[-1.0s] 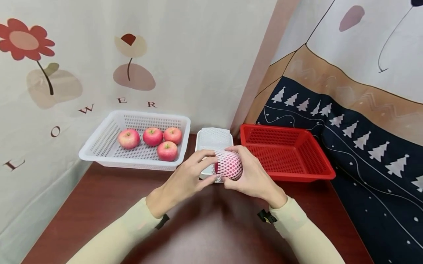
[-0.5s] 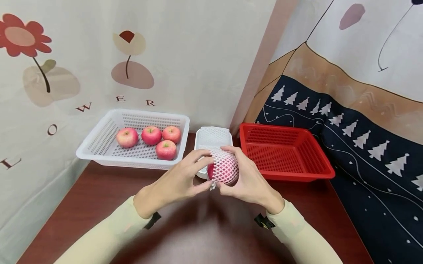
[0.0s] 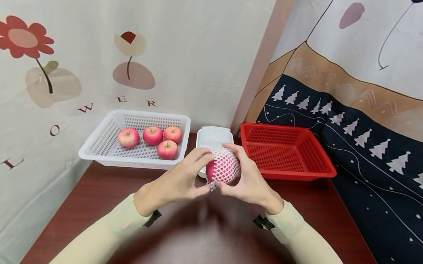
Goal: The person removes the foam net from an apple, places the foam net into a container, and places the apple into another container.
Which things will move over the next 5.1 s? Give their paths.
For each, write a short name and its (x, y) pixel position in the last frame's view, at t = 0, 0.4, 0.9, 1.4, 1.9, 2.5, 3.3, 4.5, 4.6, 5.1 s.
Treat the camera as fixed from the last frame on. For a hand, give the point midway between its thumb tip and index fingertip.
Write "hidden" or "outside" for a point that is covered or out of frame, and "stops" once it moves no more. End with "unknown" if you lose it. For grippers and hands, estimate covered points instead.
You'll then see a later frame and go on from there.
red apple: (221, 169) (216, 169) (208, 167) (207, 165) (207, 161) (199, 156) (189, 155) (186, 157) stops
white foam fruit net: (225, 167) (222, 167) (219, 166) (222, 166) (225, 164) (226, 158) (225, 144) (214, 147) stops
left hand: (208, 173) (207, 173) (202, 169) (204, 168) (204, 162) (196, 157) (186, 156) (185, 157) (184, 157) (182, 155)
right hand: (213, 165) (212, 167) (216, 168) (223, 168) (226, 167) (232, 161) (229, 142) (213, 139) (213, 139) (218, 137)

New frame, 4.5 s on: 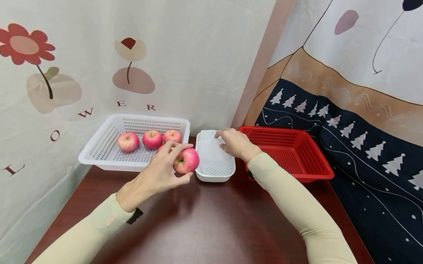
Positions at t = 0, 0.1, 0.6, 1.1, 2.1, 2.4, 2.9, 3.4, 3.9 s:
red apple: (186, 161) (186, 161) (184, 159) (182, 157) (167, 147) (163, 144) (157, 140) (149, 143) (144, 148)
left hand: (185, 160) (184, 160) (182, 158) (179, 157) (164, 146) (161, 143) (154, 140) (144, 142) (138, 145)
right hand: (212, 142) (213, 142) (217, 140) (219, 144) (227, 156) (232, 155) (241, 154) (247, 151) (252, 152)

